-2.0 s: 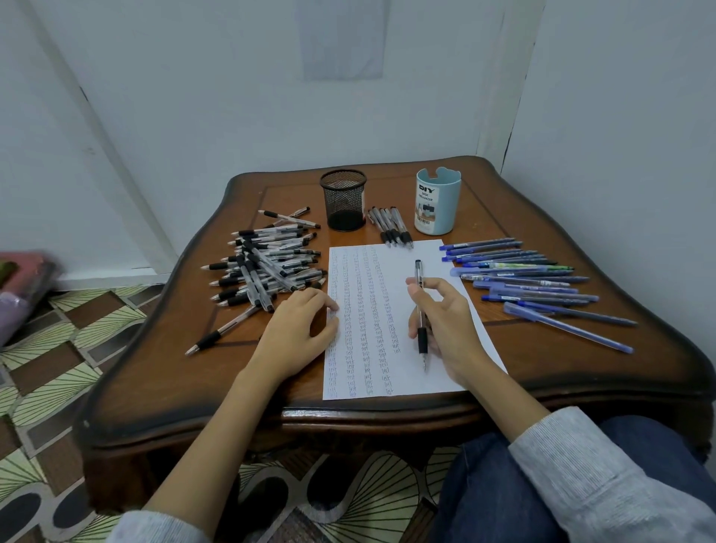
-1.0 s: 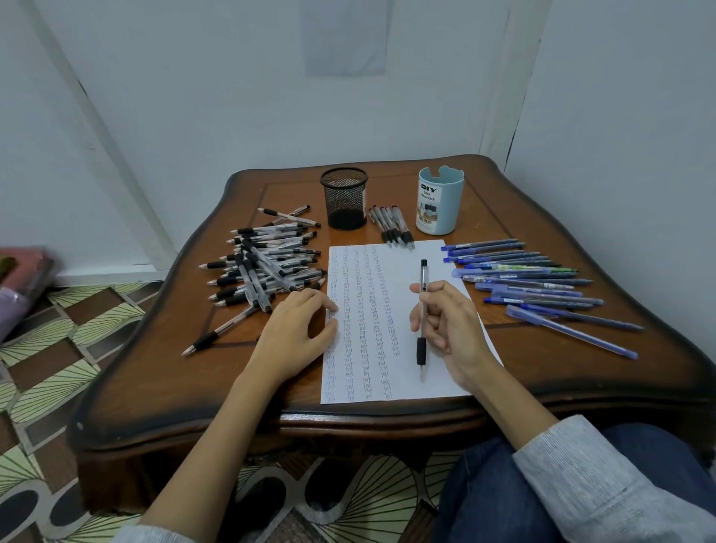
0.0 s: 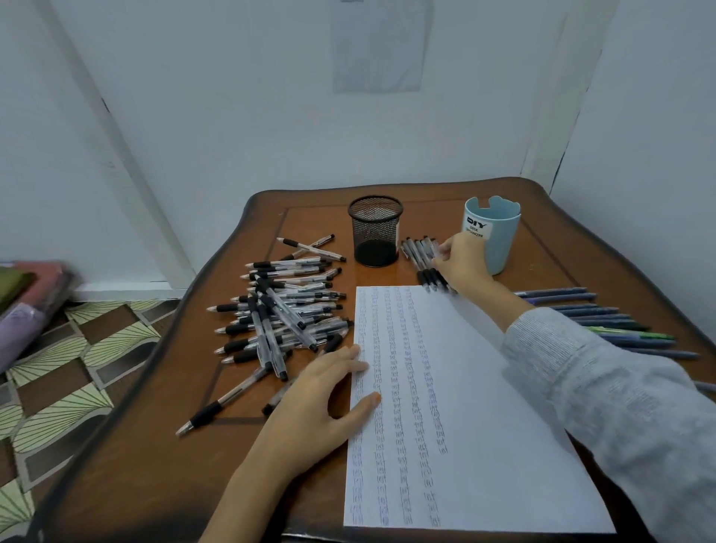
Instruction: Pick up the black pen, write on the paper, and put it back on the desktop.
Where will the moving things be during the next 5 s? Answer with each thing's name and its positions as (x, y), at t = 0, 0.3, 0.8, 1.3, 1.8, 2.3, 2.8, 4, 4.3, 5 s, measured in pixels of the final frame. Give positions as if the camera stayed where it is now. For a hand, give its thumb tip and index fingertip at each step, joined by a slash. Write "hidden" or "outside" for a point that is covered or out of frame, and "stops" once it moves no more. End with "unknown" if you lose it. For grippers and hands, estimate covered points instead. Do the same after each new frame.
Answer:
black grip pen with clear barrel: (310, 279) (310, 279) (308, 280) (373, 242) (468, 300) (461, 338) (505, 401) (505, 406) (506, 407) (520, 401)
right hand: (436, 259)/(439, 256) (402, 248)/(396, 245) (334, 279)/(329, 271) (378, 210)/(377, 212) (459, 229)/(446, 241) (465, 288)/(407, 347) (434, 370)/(473, 421) (459, 404)/(480, 434) (458, 406)/(477, 436) (464, 387)/(487, 424)

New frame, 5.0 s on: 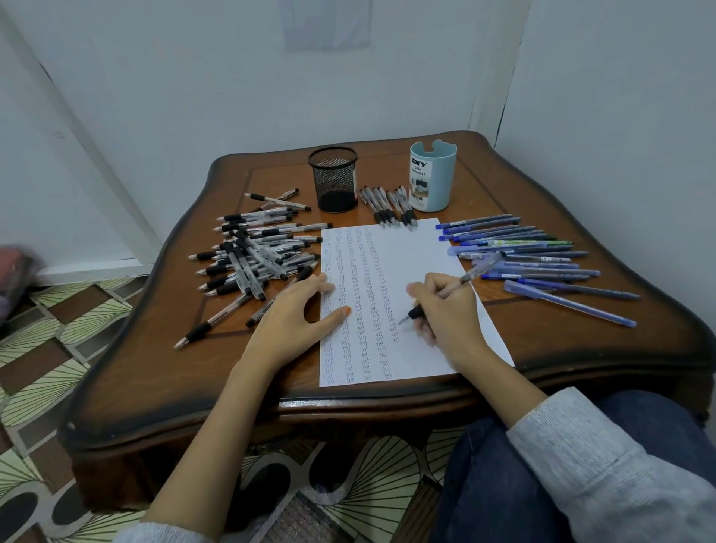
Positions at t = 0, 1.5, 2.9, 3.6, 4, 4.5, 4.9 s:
black grip pen with clear barrel: (450, 289) (403, 221) hidden (406, 206) stops
black grip pen with clear barrel: (300, 228) (300, 228) (326, 201) (420, 223) (422, 270) (437, 289) (438, 296)
left hand: (347, 309)/(335, 283) (347, 311)/(336, 286) (346, 311)/(336, 283) (347, 312)/(335, 286) (348, 311)/(336, 286) (347, 309)/(338, 280) (358, 322)/(336, 275)
right hand: (410, 288)/(425, 308) (401, 229)/(403, 223) (344, 183)/(341, 177) (415, 165)/(400, 167) (430, 227)/(391, 271) (392, 276)/(413, 302) (386, 291)/(412, 313)

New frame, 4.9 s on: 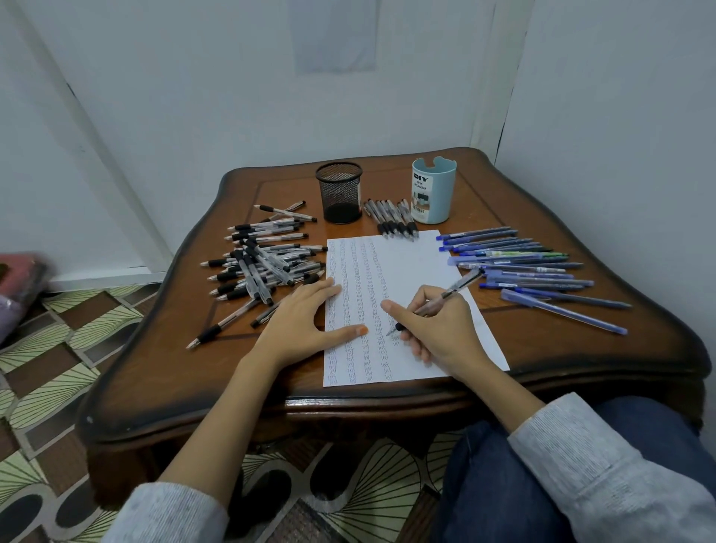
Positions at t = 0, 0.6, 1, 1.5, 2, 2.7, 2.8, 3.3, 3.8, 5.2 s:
black grip pen with clear barrel: (436, 301) (436, 304) (436, 304) (439, 304) (443, 299) (426, 296) (425, 296) (413, 228) (406, 216) hidden
black grip pen with clear barrel: (298, 247) (298, 247) (298, 247) (298, 247) (298, 247) (298, 247) (298, 247) (298, 247) (298, 247) (387, 219)
left hand: (361, 327)/(340, 283) (361, 328)/(341, 284) (361, 327)/(341, 284) (360, 327)/(341, 284) (362, 326)/(341, 285) (362, 325)/(341, 286) (360, 317)/(343, 286) (354, 314)/(342, 284) stops
right hand: (388, 297)/(412, 318) (407, 313)/(429, 322) (408, 313)/(430, 323) (410, 310)/(427, 322) (411, 305)/(431, 321) (418, 275)/(405, 293) (421, 285)/(402, 289) (410, 233)/(418, 232) (402, 213)/(398, 212) (378, 167)/(375, 167)

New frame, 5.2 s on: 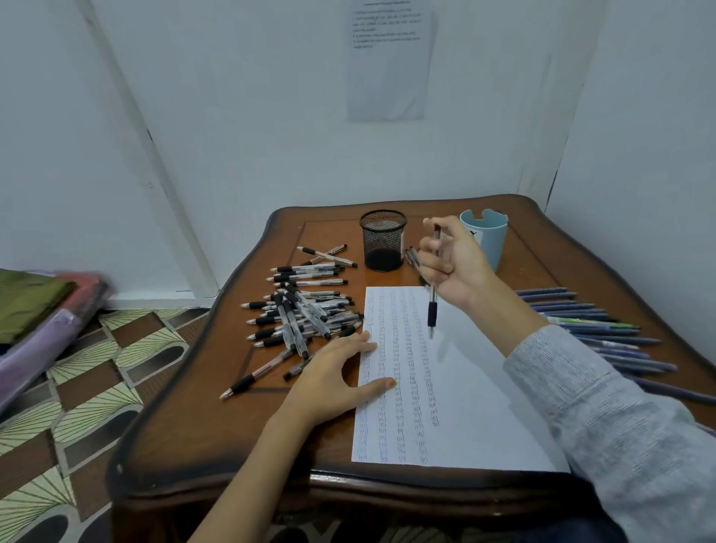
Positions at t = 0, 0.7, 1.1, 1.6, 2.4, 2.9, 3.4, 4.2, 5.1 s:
black grip pen with clear barrel: (434, 280) (443, 342) (491, 364) (487, 378) (485, 382) (487, 383) (488, 381) (480, 381) (452, 282)
left hand: (391, 382)/(378, 340) (393, 384)/(380, 342) (401, 399)/(389, 345) (402, 400)/(389, 345) (401, 399)/(388, 345) (401, 399)/(388, 345) (401, 400)/(388, 344) (400, 399)/(388, 345) (389, 379)/(381, 343)
right hand: (427, 224)/(425, 226) (442, 294)/(397, 345) (451, 346)/(449, 363) (439, 358)/(464, 399) (446, 389)/(467, 412) (449, 390)/(473, 413) (450, 389)/(475, 411) (477, 346)/(458, 364) (449, 283)/(454, 292)

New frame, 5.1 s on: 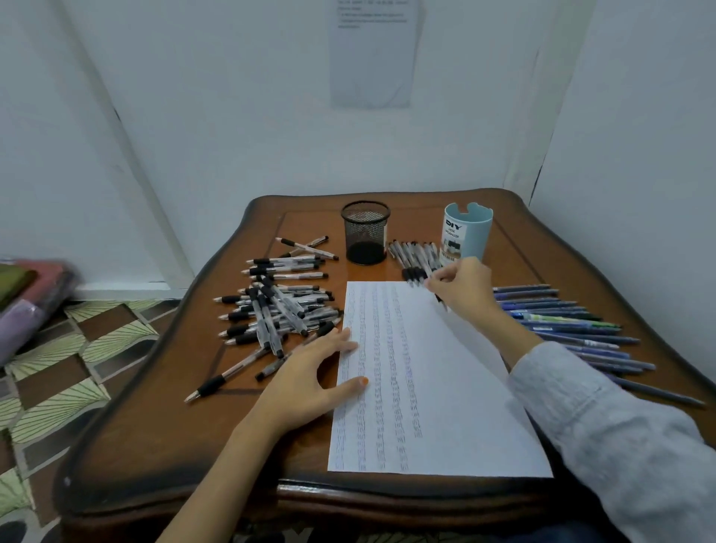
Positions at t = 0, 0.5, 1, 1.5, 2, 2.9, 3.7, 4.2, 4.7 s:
black grip pen with clear barrel: (291, 289) (291, 289) (294, 288) (340, 252) (428, 300) (468, 397) (477, 405) stops
left hand: (368, 379)/(360, 340) (368, 384)/(360, 338) (372, 385)/(361, 337) (371, 387)/(360, 340) (372, 388)/(359, 341) (373, 387)/(360, 339) (379, 403)/(365, 346) stops
right hand: (431, 279)/(436, 287) (396, 261)/(394, 258) (323, 289)/(323, 287) (367, 236)/(367, 234) (418, 239)/(404, 250) (433, 339)/(445, 379) (425, 375)/(453, 413) (428, 391)/(455, 417) (430, 390)/(461, 417)

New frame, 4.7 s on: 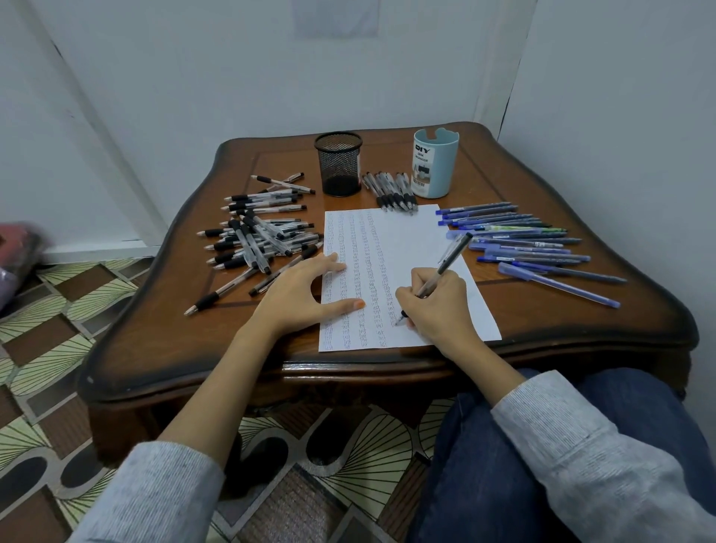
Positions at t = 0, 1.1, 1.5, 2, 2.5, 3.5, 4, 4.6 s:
black grip pen with clear barrel: (435, 278) (450, 268) (438, 272) (427, 272) (414, 235) (398, 176) stops
black grip pen with clear barrel: (275, 209) (275, 209) (275, 209) (275, 209) (275, 209) (275, 209) (272, 207) (313, 174)
right hand: (403, 289)/(428, 302) (415, 254)/(415, 277) (440, 243)/(410, 273) (417, 255)/(406, 276) (412, 238)/(400, 243) (379, 177)/(378, 175) (302, 208)/(301, 200) (324, 143)/(326, 147)

